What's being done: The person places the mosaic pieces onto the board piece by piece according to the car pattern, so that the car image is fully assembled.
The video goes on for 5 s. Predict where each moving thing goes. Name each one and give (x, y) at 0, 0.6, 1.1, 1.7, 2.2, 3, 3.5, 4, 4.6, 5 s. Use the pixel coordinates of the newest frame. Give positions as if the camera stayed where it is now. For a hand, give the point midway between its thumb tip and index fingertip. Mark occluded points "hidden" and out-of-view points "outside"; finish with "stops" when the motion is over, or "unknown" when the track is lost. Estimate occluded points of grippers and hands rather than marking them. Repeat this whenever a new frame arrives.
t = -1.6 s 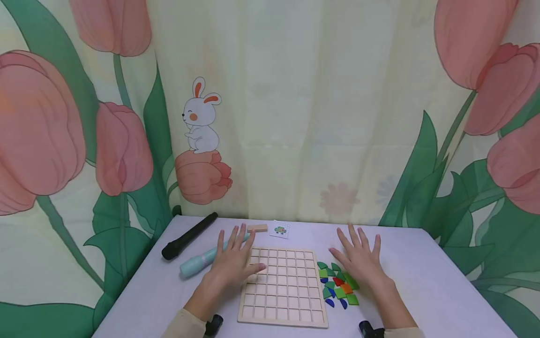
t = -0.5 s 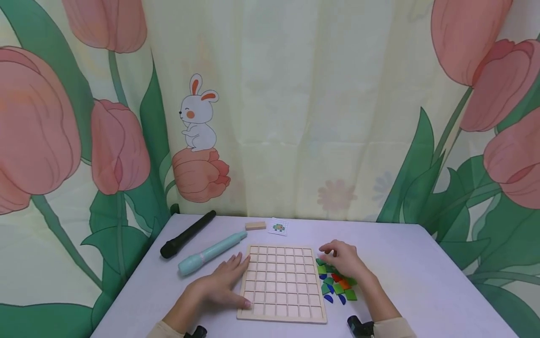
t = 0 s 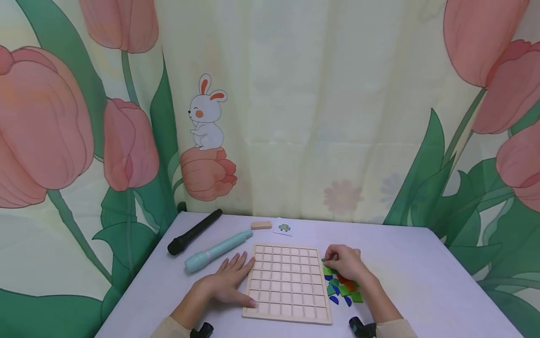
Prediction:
dark green quarter-circle tile: (325, 261) (325, 259) (318, 247) (292, 248) (282, 254) (277, 265) stops
right hand: (327, 262) (328, 262) (319, 247) (296, 249) (286, 255) (281, 265) (280, 268) (283, 259) (311, 250) (320, 253)

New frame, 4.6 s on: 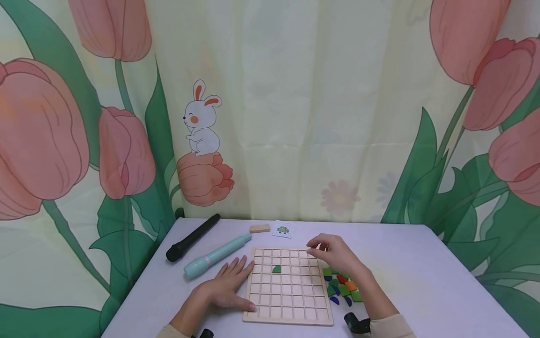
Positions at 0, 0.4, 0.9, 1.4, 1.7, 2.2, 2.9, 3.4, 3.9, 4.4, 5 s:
light green square tile: (327, 272) (327, 272) (327, 272) (326, 271) (326, 270) (325, 268) (313, 255) (298, 256) (289, 264) (287, 268) (286, 269)
right hand: (310, 252) (319, 254) (325, 269) (327, 272) (327, 271) (326, 268) (315, 258) (300, 259) (290, 268) (288, 271) (288, 273)

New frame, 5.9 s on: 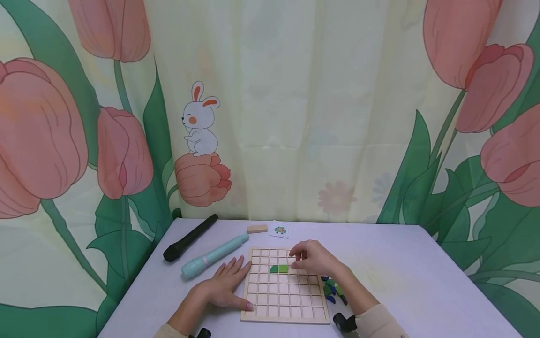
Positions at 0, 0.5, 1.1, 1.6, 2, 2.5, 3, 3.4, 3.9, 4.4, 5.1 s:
dark green quarter-circle tile: (327, 290) (327, 290) (327, 290) (327, 291) (327, 289) (327, 288) (323, 278) (315, 270) (303, 264) (296, 263) (293, 268)
right hand: (293, 264) (311, 262) (325, 280) (330, 292) (331, 290) (330, 290) (327, 279) (318, 270) (306, 266) (297, 264) (293, 271)

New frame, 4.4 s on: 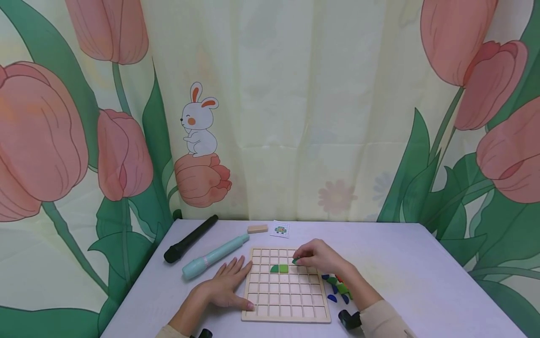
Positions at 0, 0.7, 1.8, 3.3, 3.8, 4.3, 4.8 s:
dark green quarter-circle tile: hidden hidden hidden (332, 270) (331, 268) (328, 266) (320, 260)
right hand: (297, 263) (294, 270) (293, 273) (327, 263) (331, 270) (328, 268) (322, 257)

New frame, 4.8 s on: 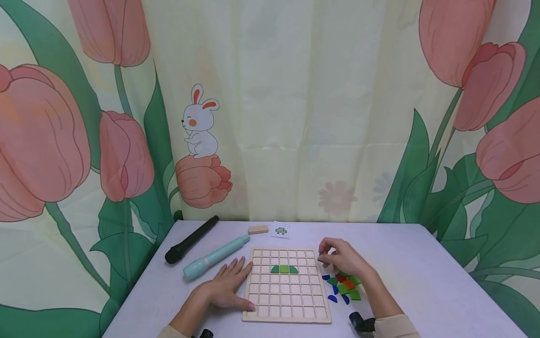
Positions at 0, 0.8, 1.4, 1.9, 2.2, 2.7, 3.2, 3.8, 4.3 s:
dark green quarter-circle tile: (321, 260) (303, 256) (280, 266) (267, 274) (265, 277) stops
right hand: (322, 257) (305, 258) (284, 269) (271, 276) (267, 277) (267, 279) (268, 281) (268, 281) (283, 261)

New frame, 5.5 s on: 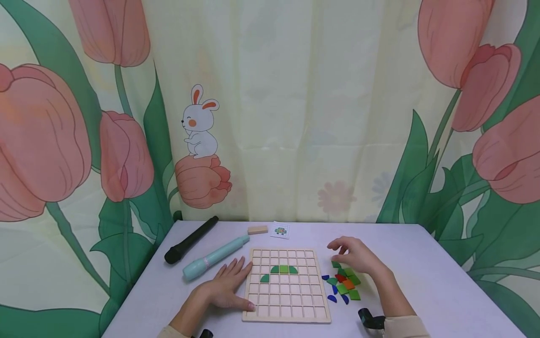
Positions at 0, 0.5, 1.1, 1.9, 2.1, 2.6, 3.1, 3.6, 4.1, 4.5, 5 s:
light green square tile: (349, 272) (349, 272) (348, 271) (348, 268) (347, 267) (336, 256) (325, 253) (311, 255) (298, 258) (287, 262) (277, 271)
right hand: (333, 256) (344, 264) (349, 273) (350, 271) (350, 269) (338, 256) (329, 254) (314, 256) (299, 260) (290, 265) (280, 274)

